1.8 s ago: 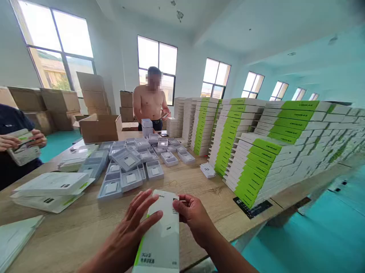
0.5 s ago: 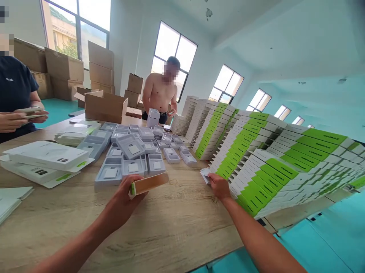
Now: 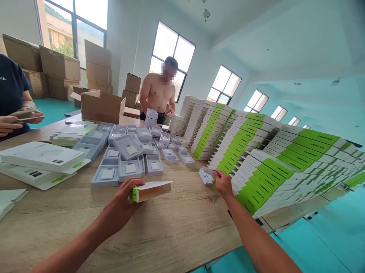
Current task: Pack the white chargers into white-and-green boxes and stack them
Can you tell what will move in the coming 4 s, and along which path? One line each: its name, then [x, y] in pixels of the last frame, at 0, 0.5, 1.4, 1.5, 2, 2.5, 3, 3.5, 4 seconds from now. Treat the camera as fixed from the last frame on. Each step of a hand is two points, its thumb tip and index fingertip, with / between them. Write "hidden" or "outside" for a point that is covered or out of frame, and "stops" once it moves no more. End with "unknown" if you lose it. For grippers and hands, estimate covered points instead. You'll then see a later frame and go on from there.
white-and-green box: [152, 190] [152, 188] [144, 186] [138, 182] [145, 186] [155, 200] [173, 220] outside outside
small white leaflet: [206, 176] [158, 191] hidden hidden hidden hidden hidden hidden hidden
plastic tray with white charger: [154, 165] [154, 165] [150, 195] [150, 199] [149, 221] [180, 240] [180, 215] [153, 238] hidden
left hand: [142, 196]/[144, 187] [139, 195]/[142, 185] [135, 192]/[137, 177] [135, 187]/[134, 175] [136, 192]/[137, 178] [141, 204]/[150, 193] [156, 233]/[162, 214] outside/[131, 242] outside
right hand: [213, 169]/[212, 169] [168, 198]/[159, 194] [148, 197]/[149, 190] [147, 215]/[149, 207] [158, 249]/[149, 207] outside/[188, 227] [189, 267]/[216, 213] [173, 264]/[176, 238] outside

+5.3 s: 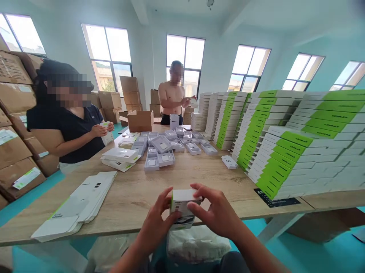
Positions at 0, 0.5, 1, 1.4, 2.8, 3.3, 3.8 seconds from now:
white-and-green box: [185, 207] [259, 127] [293, 129] hidden [303, 129] stops
white-and-green box: [77, 203] [77, 203] [77, 203] [81, 203] [146, 209] [175, 201] [181, 214]
left hand: [178, 211]/[175, 188] [190, 208]/[204, 203] [150, 219]/[157, 208] [70, 197]/[65, 195] [152, 220]/[162, 200] [166, 203]/[166, 203] [171, 193]/[177, 201]
right hand: [189, 203]/[192, 199] [271, 144]/[276, 128] [281, 143]/[288, 131] [196, 210]/[196, 202] unknown

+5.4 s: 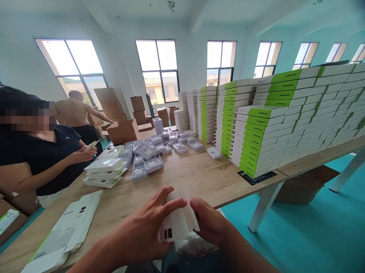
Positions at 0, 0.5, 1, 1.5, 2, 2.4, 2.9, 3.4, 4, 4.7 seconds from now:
white-and-green box: [177, 218] [172, 222] [174, 233] [165, 216] [167, 214] [169, 203] [167, 209] [170, 211] [169, 200] [177, 195]
left hand: [164, 241]/[183, 201] [169, 228]/[178, 200] [160, 239]/[166, 245] [146, 222]/[173, 205] [159, 218]/[177, 200] [161, 211]/[166, 206] [157, 220]/[165, 212] [160, 224]/[165, 215] [156, 211]/[159, 201] [169, 190]/[174, 180]
right hand: [191, 199]/[176, 210] [175, 209]/[183, 226] [174, 224]/[187, 234] [183, 215]/[180, 200] [183, 214]/[175, 203] [177, 203]/[177, 207] [176, 207]/[180, 201] [179, 206]/[182, 209] [180, 206]/[176, 197] [182, 178]/[183, 174]

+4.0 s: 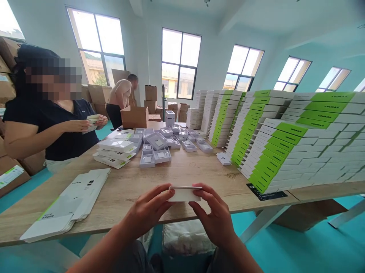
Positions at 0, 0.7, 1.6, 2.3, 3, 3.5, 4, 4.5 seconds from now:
white-and-green box: [185, 194] [188, 191] [175, 164] [174, 165] [177, 167] [183, 177] [184, 186] [186, 193]
small white leaflet: [224, 158] [224, 158] [190, 168] hidden hidden hidden hidden hidden
plastic tray with white charger: [189, 146] [189, 146] [189, 146] [187, 144] [195, 176] [201, 183] [192, 188] [186, 188]
left hand: [168, 202]/[175, 193] [179, 184]/[189, 176] [168, 168]/[169, 162] [170, 168]/[170, 160] [169, 170]/[172, 163] [172, 176]/[177, 169] [176, 192]/[179, 181] [187, 204]/[187, 189]
right hand: [194, 203]/[193, 193] [195, 175]/[194, 171] [197, 164]/[191, 158] [185, 147]/[188, 145] [207, 187]/[203, 166] [198, 191]/[203, 167] [187, 194]/[199, 167] [196, 199]/[195, 182]

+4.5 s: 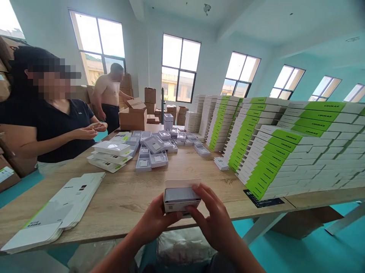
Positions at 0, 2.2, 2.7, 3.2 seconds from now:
plastic tray with white charger: [181, 195] [183, 218] [176, 204] [174, 207]
right hand: [192, 207]/[191, 190] [198, 237]/[189, 234] [193, 222]/[192, 207] [195, 211]/[191, 207]

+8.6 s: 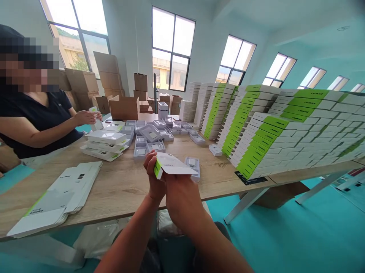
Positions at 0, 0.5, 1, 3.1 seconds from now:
white-and-green box: [171, 165] [175, 170] [159, 164] [172, 176]
plastic tray with white charger: [193, 168] [193, 168] [193, 168] [165, 186]
left hand: [167, 165]/[156, 160] [167, 169]/[158, 165] [170, 163]/[143, 156] [183, 177]/[155, 166]
right hand: [169, 184]/[161, 164] [163, 183]/[157, 164] [183, 192]/[173, 180] [185, 189]/[176, 182]

